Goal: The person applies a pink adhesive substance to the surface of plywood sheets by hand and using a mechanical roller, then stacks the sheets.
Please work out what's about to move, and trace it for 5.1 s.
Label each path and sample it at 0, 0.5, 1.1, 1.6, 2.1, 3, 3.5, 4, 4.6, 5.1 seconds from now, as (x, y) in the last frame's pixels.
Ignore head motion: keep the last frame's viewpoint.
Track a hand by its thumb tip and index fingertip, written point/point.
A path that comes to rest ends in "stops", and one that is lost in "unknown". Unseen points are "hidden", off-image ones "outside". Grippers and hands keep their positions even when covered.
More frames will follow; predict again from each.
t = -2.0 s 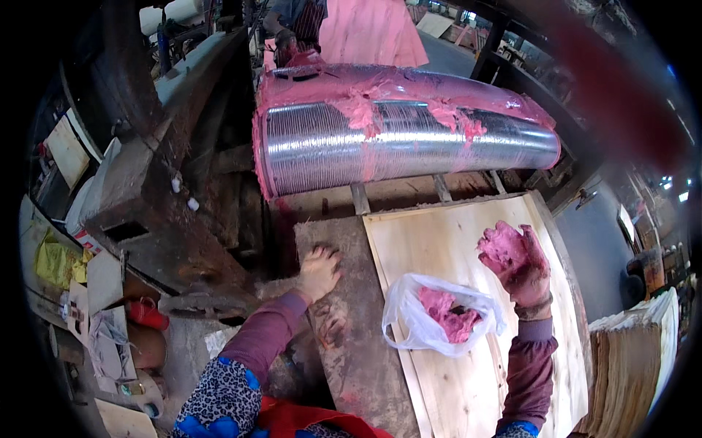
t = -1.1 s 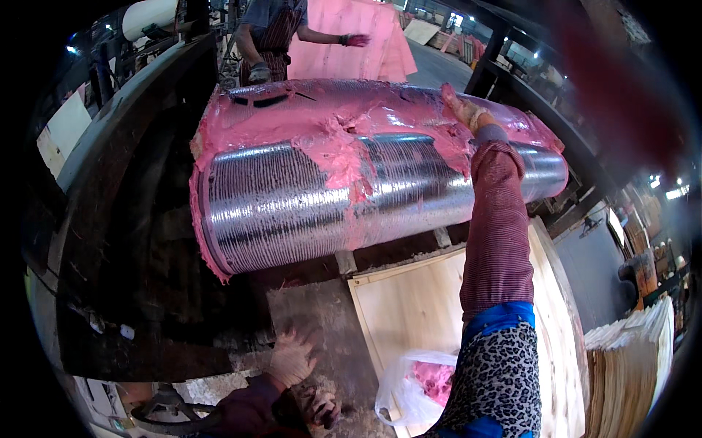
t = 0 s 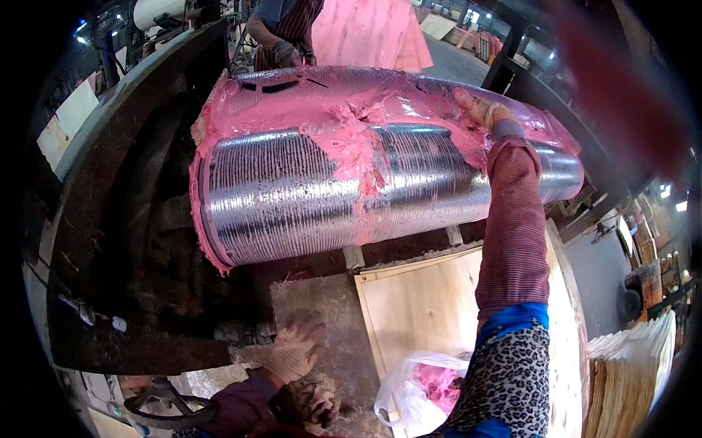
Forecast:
white plastic bag of pink adhesive: (424, 390) (424, 390) (424, 390) (424, 390) (424, 390) (439, 386) (445, 392) (455, 389) (446, 398) (440, 392)
left hand: (317, 353)/(321, 329) (317, 351)/(320, 330) (317, 353)/(323, 331) (317, 350)/(322, 327) (318, 349)/(320, 326) (424, 346)/(417, 331) (442, 351)/(438, 345) (432, 353)/(435, 351) (418, 362)/(416, 354) (323, 346)/(309, 326)

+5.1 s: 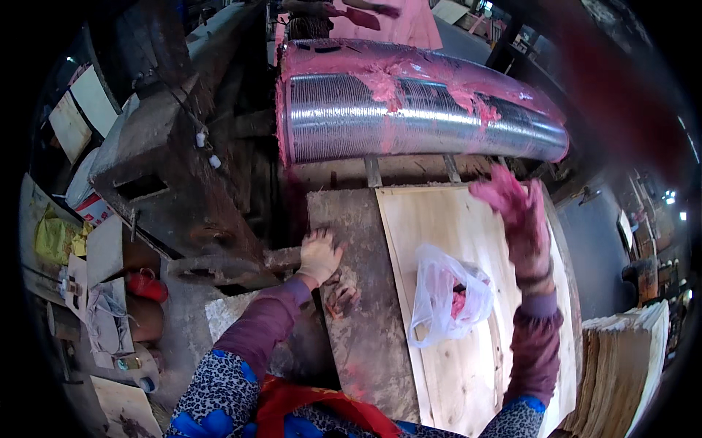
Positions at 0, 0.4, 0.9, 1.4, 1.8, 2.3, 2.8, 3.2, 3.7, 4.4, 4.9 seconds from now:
left hand: (346, 248)/(335, 233) (345, 263)/(336, 235) (345, 261)/(336, 234) (344, 261)/(336, 235) (345, 260)/(337, 235) (341, 260)/(335, 236) (360, 252)/(344, 234) (473, 300)/(487, 282) (509, 242)/(507, 232) (510, 236)/(506, 227) (486, 258)/(490, 255)
right hand: (540, 198)/(507, 171) (405, 46)/(414, 51) (399, 50)/(407, 52) (390, 50)/(397, 51) (397, 67)/(394, 63) (428, 89)/(419, 88) (543, 243)/(520, 221) (560, 325)/(539, 301) (512, 324)/(495, 303) (480, 327)/(479, 311) (541, 330)/(525, 307)

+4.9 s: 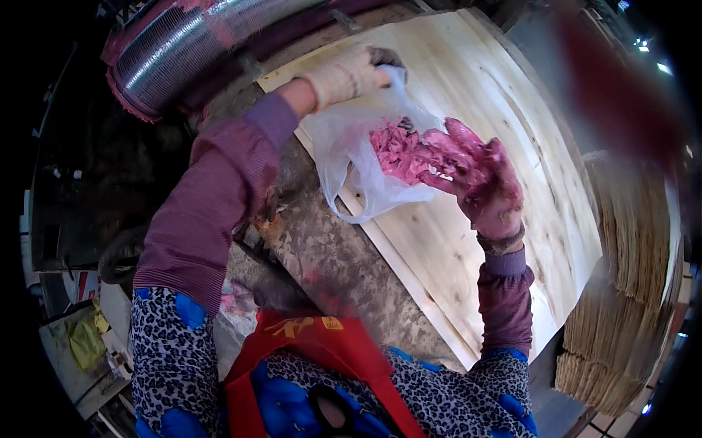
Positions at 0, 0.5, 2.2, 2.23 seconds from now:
white plastic bag of pink adhesive: (381, 151) (395, 156) (360, 351) (365, 349)
left hand: (392, 84)/(400, 80) (372, 182)/(409, 157) (354, 344)/(359, 332) (360, 342)/(364, 331)
right hand: (513, 155)/(474, 126) (536, 232)/(515, 200) outside/(413, 429) outside/(412, 426)

